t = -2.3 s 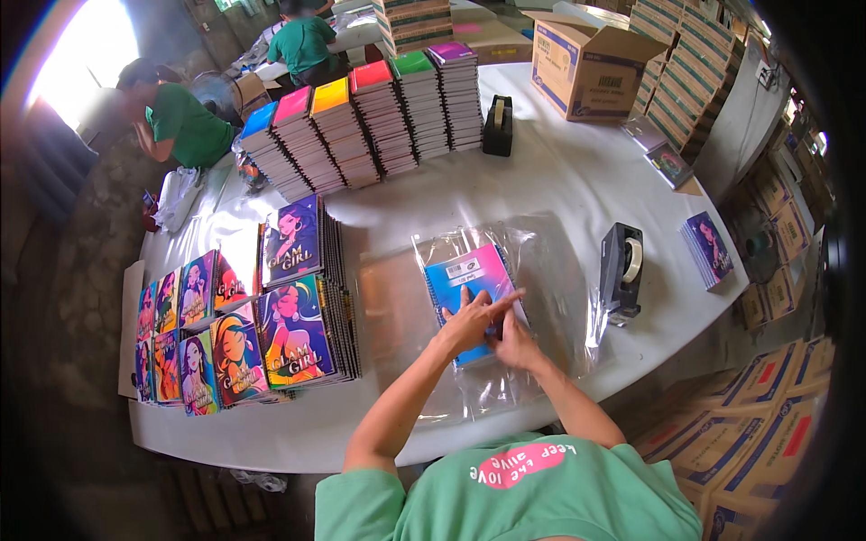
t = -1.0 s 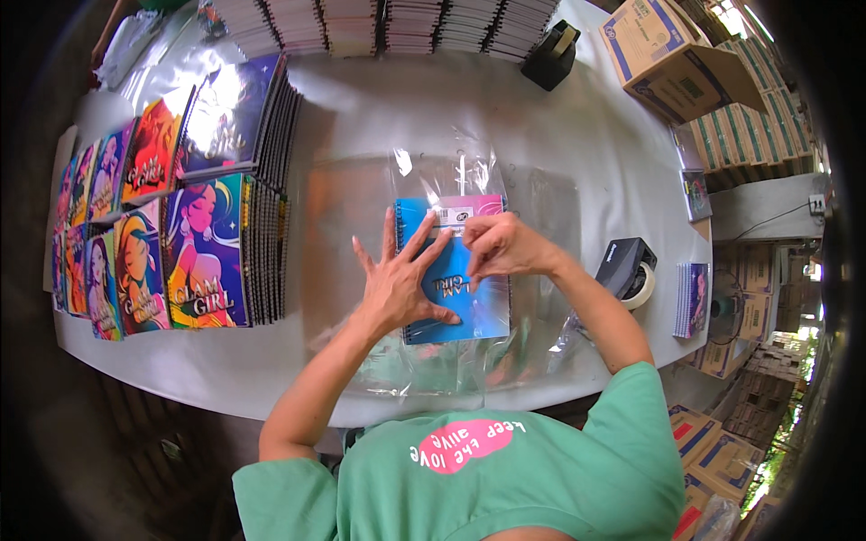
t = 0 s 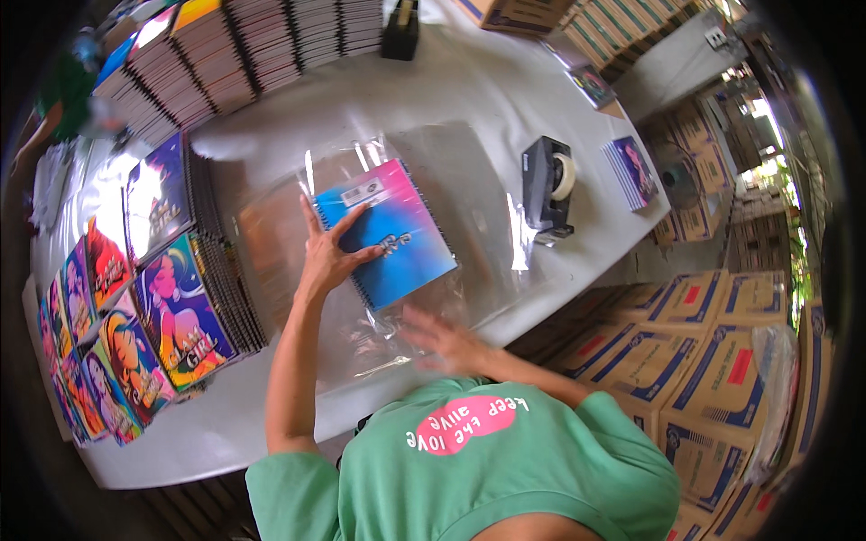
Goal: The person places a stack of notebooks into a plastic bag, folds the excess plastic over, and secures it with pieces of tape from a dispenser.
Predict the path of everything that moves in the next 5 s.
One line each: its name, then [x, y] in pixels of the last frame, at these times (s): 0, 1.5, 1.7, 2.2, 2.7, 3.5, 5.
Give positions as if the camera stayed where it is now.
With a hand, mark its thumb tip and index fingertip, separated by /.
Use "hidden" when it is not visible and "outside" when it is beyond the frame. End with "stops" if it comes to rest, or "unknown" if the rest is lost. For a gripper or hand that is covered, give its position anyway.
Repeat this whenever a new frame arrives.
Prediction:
plastic-wrapped stack of spiral notebooks: [386, 234] [386, 235] [385, 232] [395, 253] [396, 252] [406, 249] [400, 256]
left hand: [378, 253]/[360, 206] [382, 254]/[354, 198] [382, 248]/[318, 195] [415, 307]/[312, 265] [377, 309]/[384, 278] [413, 346]/[418, 259] [361, 347]/[419, 277]
right hand: [420, 349]/[405, 319] [371, 227]/[377, 154] [395, 216]/[411, 162] [428, 273]/[446, 187] [446, 281]/[446, 222] [455, 311]/[419, 250] [476, 242]/[447, 171]

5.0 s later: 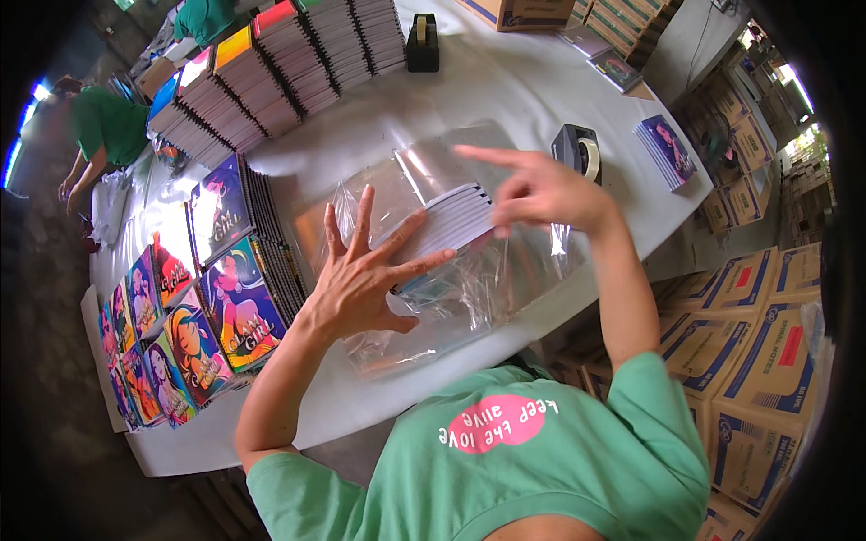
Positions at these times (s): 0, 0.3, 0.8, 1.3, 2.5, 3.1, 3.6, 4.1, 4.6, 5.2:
plastic-wrapped stack of spiral notebooks: [436, 239] [442, 239] [441, 239] [436, 232] [438, 233] [448, 232] [445, 234] [446, 236] [459, 231] [434, 276]
left hand: [404, 325]/[452, 256] [405, 317]/[452, 250] [440, 245]/[401, 199] [423, 244]/[406, 231] [432, 265]/[435, 236] [437, 267]/[449, 266] [442, 270]/[443, 272] [436, 275]/[448, 241] [463, 244]/[416, 129] [450, 300]/[416, 266]
right hand: [499, 219]/[470, 160] [462, 217]/[427, 142] [463, 252]/[461, 223] [451, 226]/[443, 190] [481, 246]/[468, 239] [608, 202]/[597, 208] [594, 228]/[587, 228] [456, 259]/[457, 279] [434, 317]/[409, 302] [494, 278]/[483, 248]

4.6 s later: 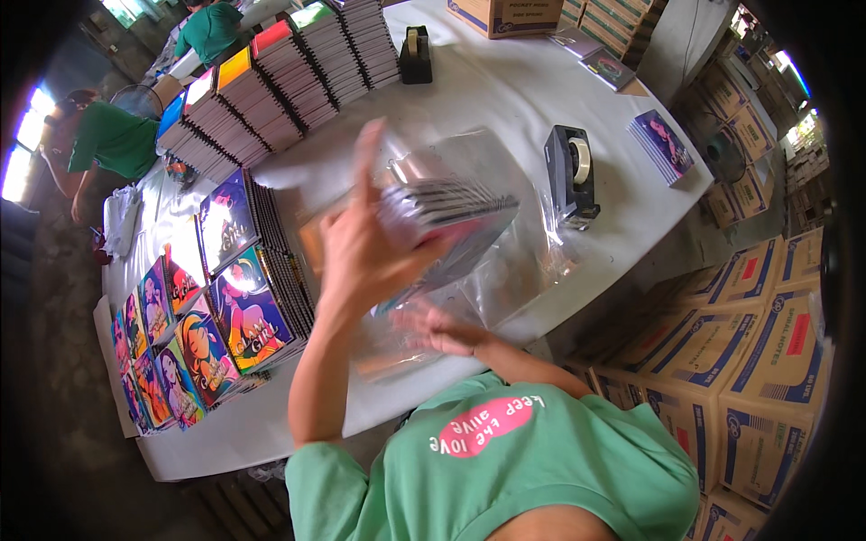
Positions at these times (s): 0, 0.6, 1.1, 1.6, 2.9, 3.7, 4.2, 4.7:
plastic-wrapped stack of spiral notebooks: [440, 237] [411, 278] [405, 279] [397, 274] [425, 257] [427, 258] [423, 262] [406, 256]
left hand: [441, 248]/[387, 144] [433, 301]/[395, 271] [453, 373]/[421, 336] [435, 321]/[421, 325] [403, 338]/[431, 264] [394, 344]/[433, 274] [397, 346]/[435, 274] [418, 308]/[386, 264]
right hand: [426, 322]/[404, 309] [471, 278]/[457, 249] [476, 293]/[478, 238] [451, 302]/[429, 275] [398, 220]/[374, 210] [596, 205]/[591, 211] [434, 259]/[408, 178] [442, 293]/[416, 262]

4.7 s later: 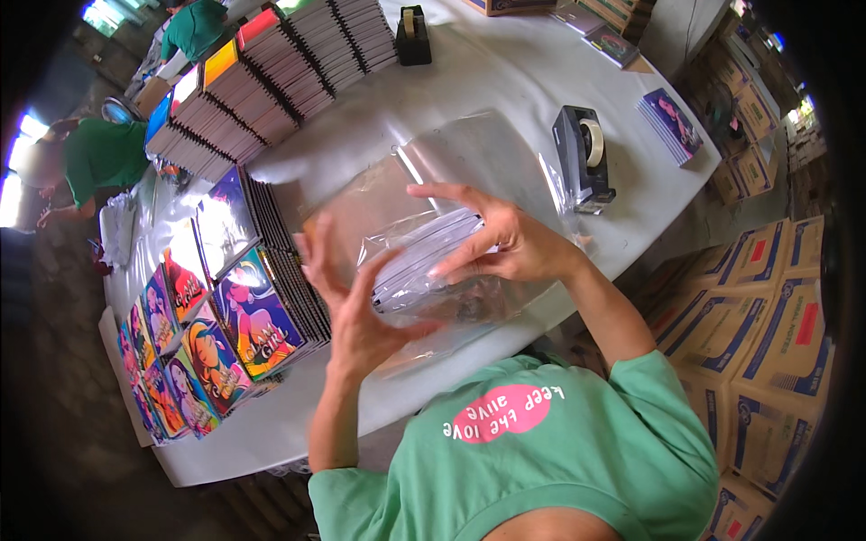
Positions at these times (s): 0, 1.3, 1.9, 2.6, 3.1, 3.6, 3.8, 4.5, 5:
plastic-wrapped stack of spiral notebooks: [430, 264] [441, 266] [442, 274] [439, 261] [437, 260] [439, 258] [437, 259] [441, 264] [571, 183]
left hand: [437, 306]/[401, 263] [414, 245]/[349, 182] [424, 284]/[386, 214] [426, 296]/[446, 292] [427, 299]/[449, 294] [431, 297]/[439, 293] [435, 298]/[438, 295] [394, 298]/[379, 245] [474, 196]/[479, 174]
right hand: [463, 291]/[436, 261] [391, 205]/[371, 192] [446, 243]/[433, 233] [599, 167]/[592, 174] [624, 224]/[623, 228] [514, 287]/[489, 299] [458, 284]/[451, 306] [493, 279]/[504, 296] [691, 215]/[652, 149]

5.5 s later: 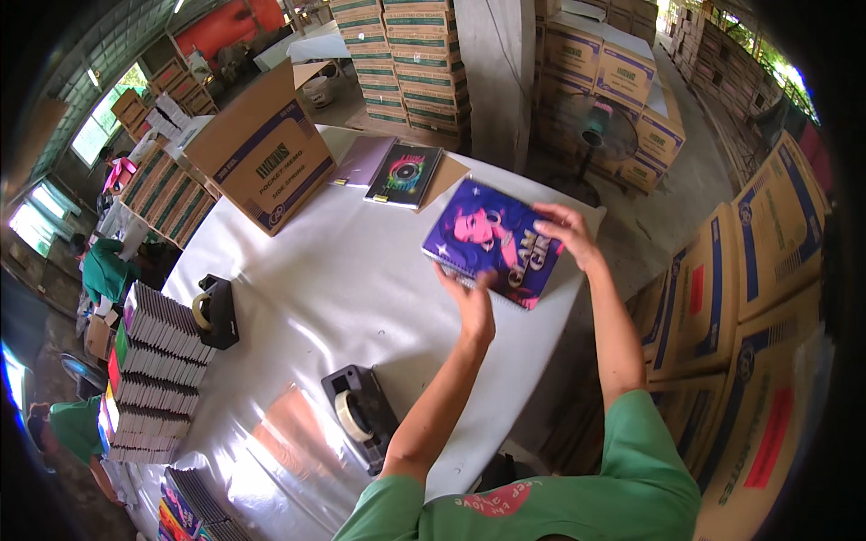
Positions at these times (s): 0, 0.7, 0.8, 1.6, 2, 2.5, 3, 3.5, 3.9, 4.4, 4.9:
plastic-wrapped stack of spiral notebooks: [495, 241] [535, 219] [536, 219] [509, 259] stops
left hand: [480, 268]/[428, 264] [500, 210]/[473, 220] [500, 206]/[472, 216] outside/[297, 529] outside outside outside outside outside outside unknown
right hand: [538, 229]/[533, 210] [584, 207]/[577, 204] [587, 207]/[579, 204] [309, 365]/[301, 351] outside outside outside outside outside outside unknown

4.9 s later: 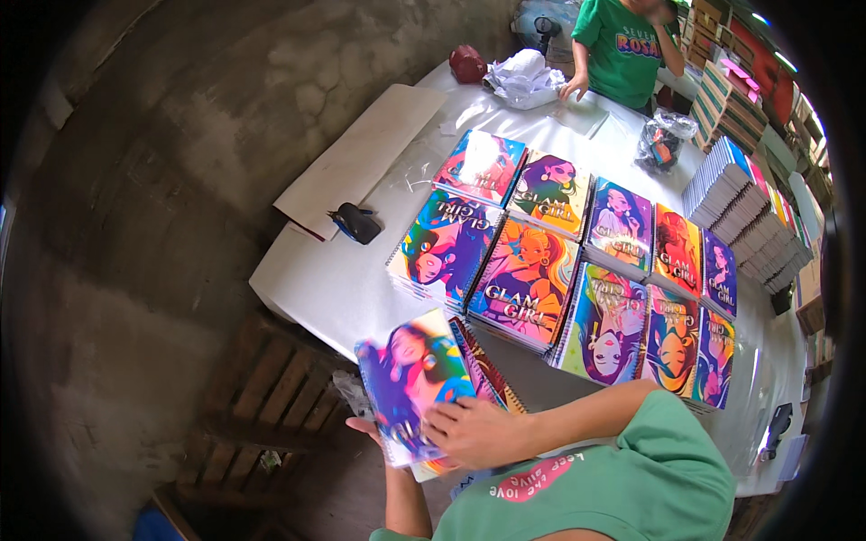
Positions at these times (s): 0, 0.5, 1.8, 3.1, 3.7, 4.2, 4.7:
orange and pink Glam Girl notebook: [440, 467] [463, 451] hidden hidden hidden hidden hidden
dark blue and teal Glam Girl notebook: [417, 385] [421, 364] hidden hidden hidden hidden hidden
dark purple Glam Girl notebook: [720, 273] [720, 273] [720, 273] [726, 280] [733, 412] [738, 432] [763, 411]
left hand: [367, 419]/[389, 380] [376, 407]/[387, 362] unknown
right hand: [452, 452]/[426, 426] [474, 185]/[475, 171] [609, 247]/[614, 225] [710, 300]/[728, 271] [757, 382]/[763, 361] [742, 464]/[758, 449] [750, 456]/[772, 411]

